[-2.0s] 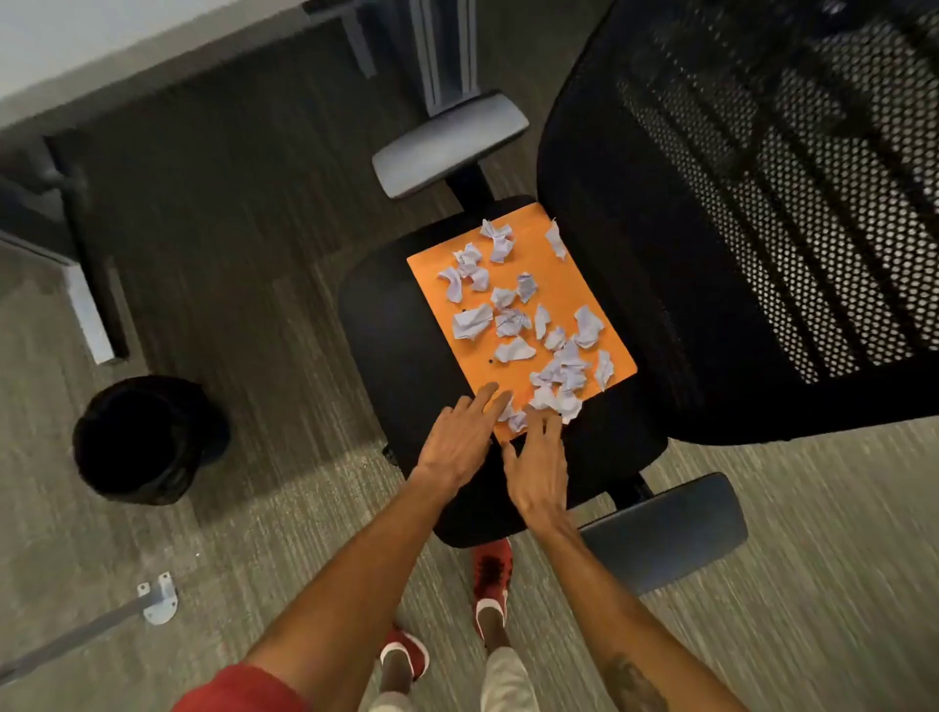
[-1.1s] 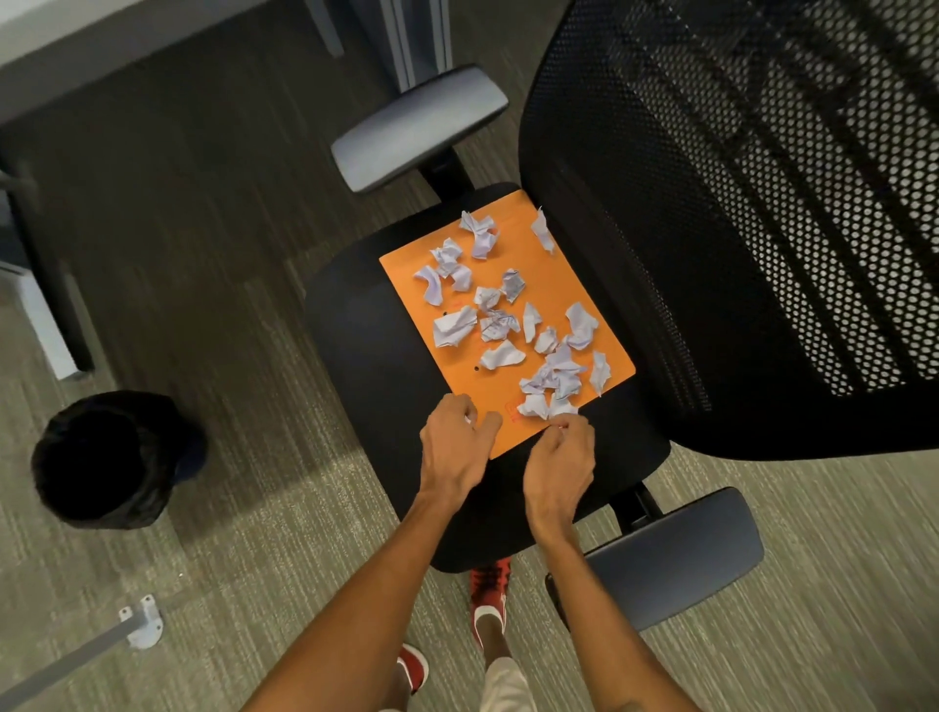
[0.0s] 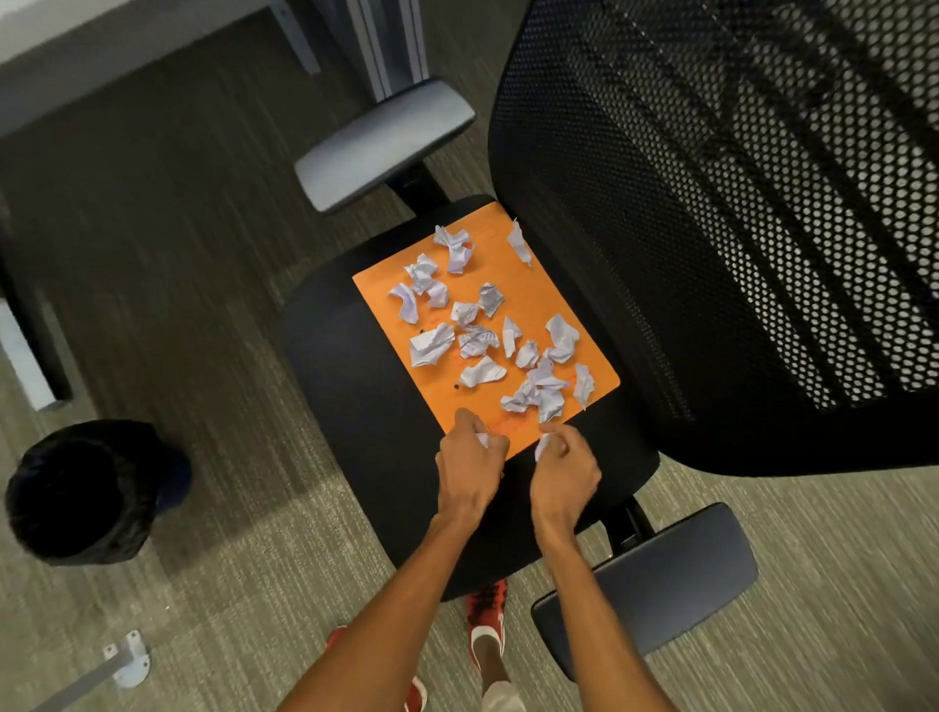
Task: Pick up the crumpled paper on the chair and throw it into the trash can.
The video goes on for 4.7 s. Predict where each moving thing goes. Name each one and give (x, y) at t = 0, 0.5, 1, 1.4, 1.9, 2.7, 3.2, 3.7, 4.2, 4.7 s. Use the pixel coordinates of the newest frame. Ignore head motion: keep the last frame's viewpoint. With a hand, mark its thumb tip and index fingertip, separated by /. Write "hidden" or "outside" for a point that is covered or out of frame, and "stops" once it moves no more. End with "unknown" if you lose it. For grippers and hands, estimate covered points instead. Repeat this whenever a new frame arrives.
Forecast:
bunch of crumpled white paper: (483, 439) (481, 436) (479, 433) (478, 430) (476, 424) (473, 415) (316, 433) (111, 472) outside outside
bunch of crumpled white paper: (543, 446) (547, 400) (530, 425) (558, 437) (554, 438) (547, 440) (389, 455) (154, 478) outside outside
left hand: (495, 437)/(484, 438) (537, 413)/(532, 373) (517, 425)/(509, 418) (496, 414)/(479, 436) (480, 398)/(484, 353) (476, 405)/(481, 408) (330, 416)/(338, 432) (99, 455)/(107, 459) outside outside
right hand: (562, 444)/(544, 426) (545, 406)/(565, 381) (530, 425)/(544, 399) (560, 433)/(548, 433) (584, 385)/(588, 365) (546, 420)/(539, 418) (373, 423)/(374, 418) (126, 459)/(134, 447) outside outside

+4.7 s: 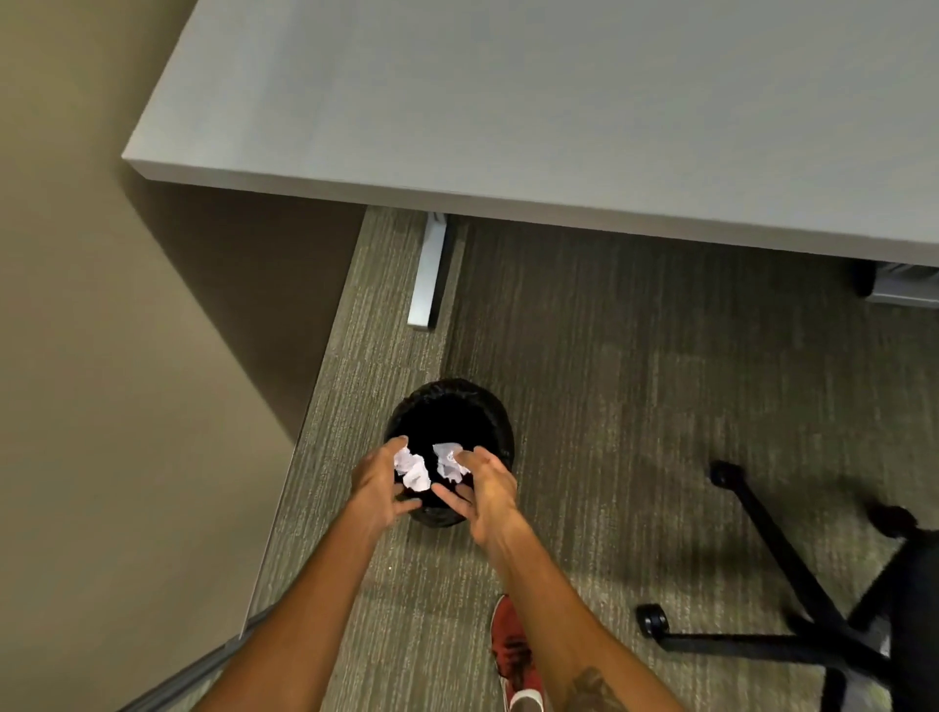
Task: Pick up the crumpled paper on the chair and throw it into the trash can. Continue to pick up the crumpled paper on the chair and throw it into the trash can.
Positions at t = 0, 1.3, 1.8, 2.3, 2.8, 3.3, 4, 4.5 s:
left hand: (410, 444)/(412, 455) (604, 535)/(571, 464) (897, 625)/(876, 538) outside outside outside outside outside
right hand: (451, 457)/(466, 450) (645, 551)/(663, 488) outside outside outside outside outside outside

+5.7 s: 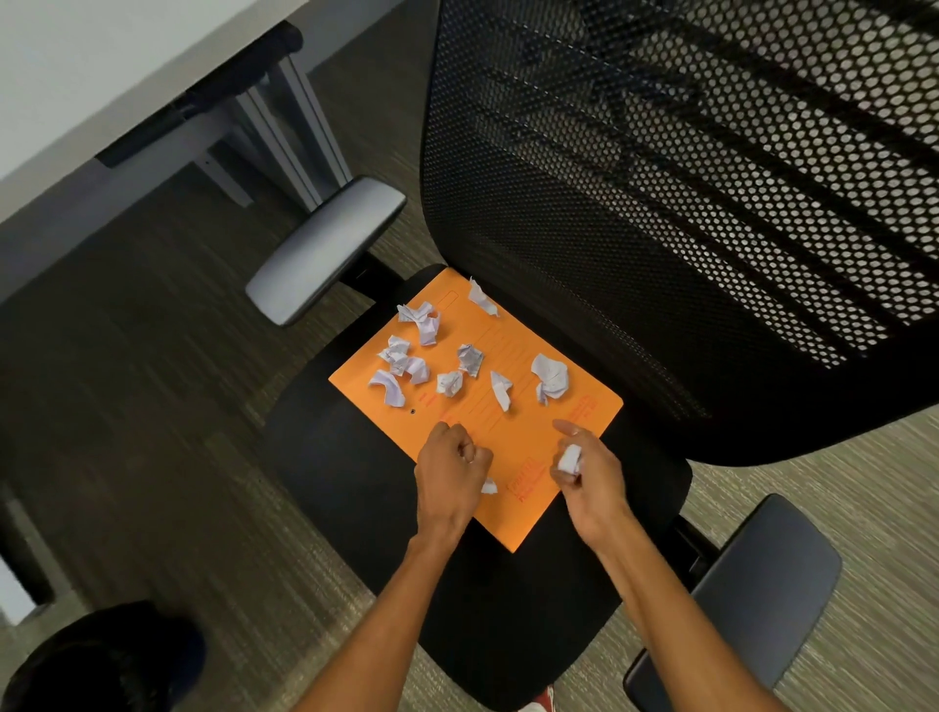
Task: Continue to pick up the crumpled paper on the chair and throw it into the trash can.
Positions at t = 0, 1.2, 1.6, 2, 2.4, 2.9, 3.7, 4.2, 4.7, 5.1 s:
bunch of crumpled white paper: (483, 482) (505, 416) (468, 512) (359, 563) (204, 630) outside outside hidden hidden hidden
bunch of crumpled white paper: (569, 460) (534, 420) (516, 454) (418, 488) (241, 574) outside outside hidden hidden hidden
left hand: (478, 451)/(470, 463) (495, 424)/(500, 415) (448, 463)/(466, 467) (322, 534)/(343, 535) (160, 625)/(179, 608) outside outside outside outside outside
right hand: (565, 435)/(556, 425) (523, 427)/(533, 400) (508, 457)/(515, 449) (409, 482)/(406, 488) (219, 569)/(212, 572) outside outside outside outside outside

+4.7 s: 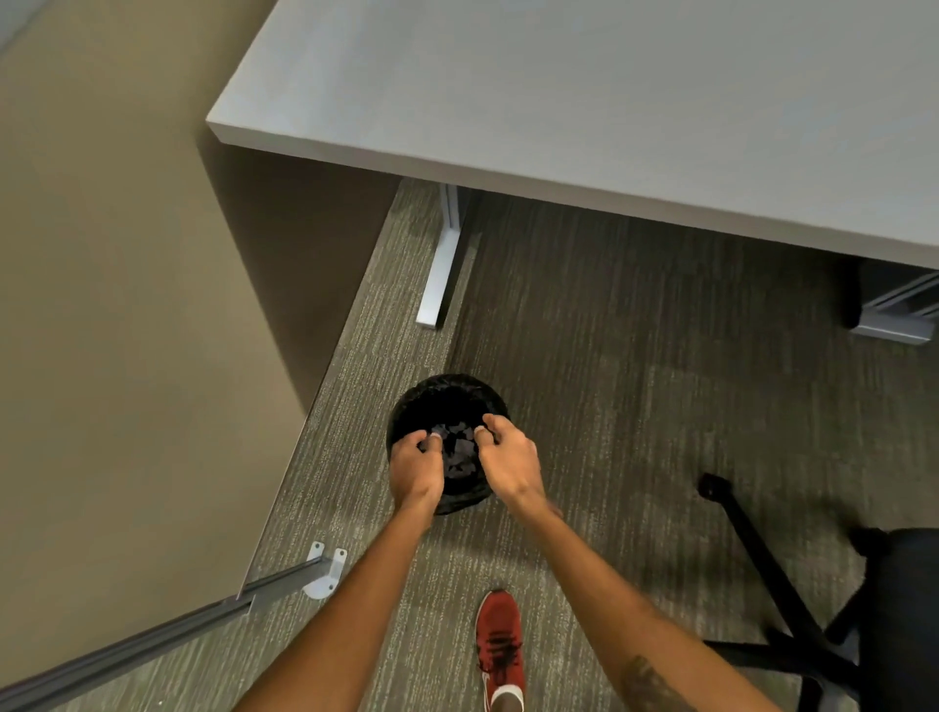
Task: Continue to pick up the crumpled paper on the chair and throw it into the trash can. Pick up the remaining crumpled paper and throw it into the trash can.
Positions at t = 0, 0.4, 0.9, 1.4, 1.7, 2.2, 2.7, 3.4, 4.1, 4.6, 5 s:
left hand: (433, 433)/(423, 428) (507, 438)/(483, 390) (704, 469)/(678, 400) outside outside outside outside outside outside outside outside
right hand: (481, 428)/(486, 413) (531, 441)/(541, 394) (730, 475)/(761, 418) outside outside outside outside outside outside outside outside

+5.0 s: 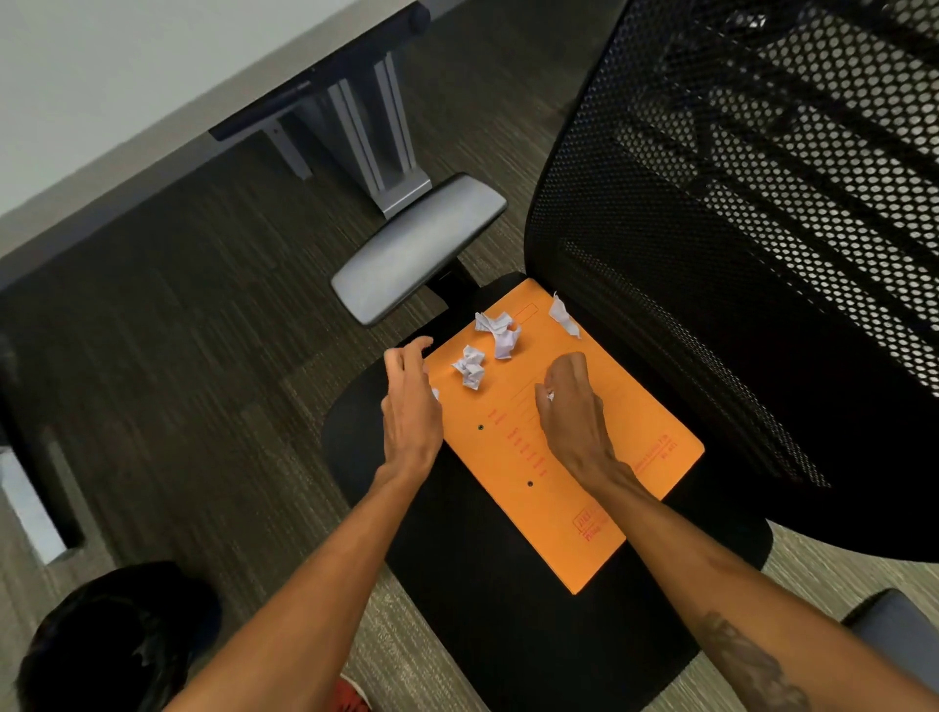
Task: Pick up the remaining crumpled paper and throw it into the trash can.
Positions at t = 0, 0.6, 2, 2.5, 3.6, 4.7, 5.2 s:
bunch of crumpled white paper: (469, 367) (477, 368) (443, 412) (455, 399) (342, 474) outside outside
bunch of crumpled white paper: (499, 333) (498, 334) (568, 387) hidden (488, 384) (58, 643) outside
left hand: (427, 374)/(434, 344) (500, 380)/(473, 344) (466, 409)/(451, 429) (466, 403)/(465, 407) (347, 468)/(335, 498) outside outside
right hand: (548, 386)/(541, 379) (494, 359)/(485, 315) (560, 380)/(569, 403) (570, 341)/(552, 294) (466, 389)/(469, 381) (5, 645)/(7, 667) outside

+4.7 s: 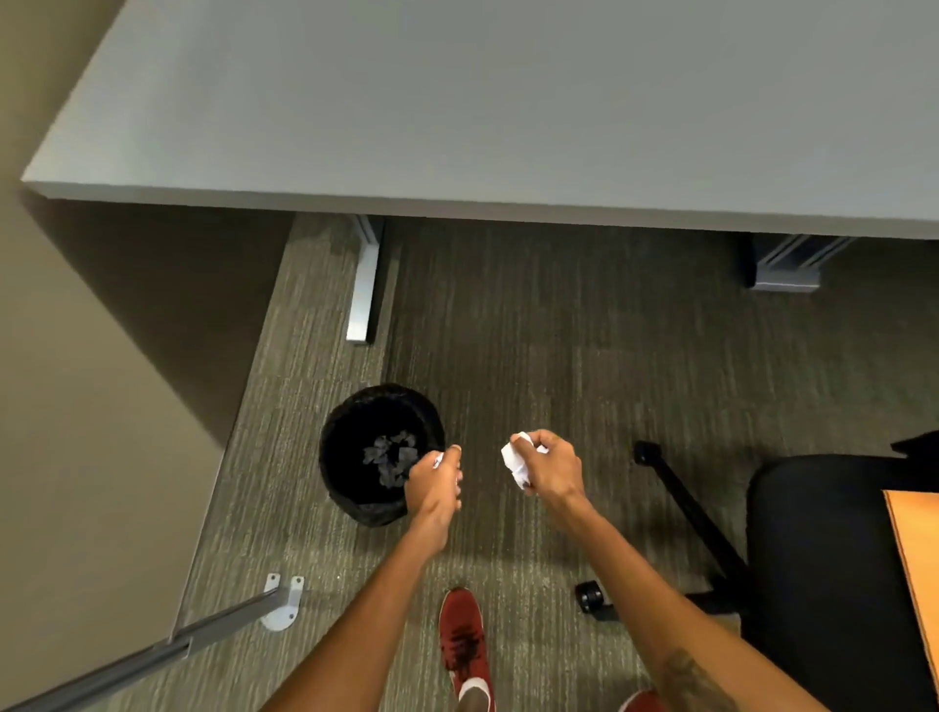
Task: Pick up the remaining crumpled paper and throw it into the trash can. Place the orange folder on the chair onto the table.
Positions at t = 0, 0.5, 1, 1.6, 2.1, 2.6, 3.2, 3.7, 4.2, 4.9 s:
orange folder: (918, 565) (918, 565) (918, 565) (918, 565) (918, 565) (918, 565) (918, 565) (918, 565) (918, 565) (928, 637)
bunch of crumpled white paper: (442, 464) (343, 480) (333, 435) hidden hidden hidden hidden hidden hidden hidden
bunch of crumpled white paper: (518, 460) (398, 446) (353, 429) hidden hidden hidden hidden hidden hidden hidden
left hand: (456, 450)/(461, 470) (337, 448)/(339, 456) (314, 425)/(327, 443) (322, 449)/(335, 459) (378, 467)/(364, 455) (564, 493)/(523, 444) (849, 584)/(798, 515) outside outside/(936, 636) outside
right hand: (515, 439)/(514, 457) (397, 431)/(394, 436) (355, 406)/(367, 408) (376, 430)/(382, 428) (424, 451)/(438, 422) (611, 485)/(622, 425) (921, 585)/outside outside outside outside

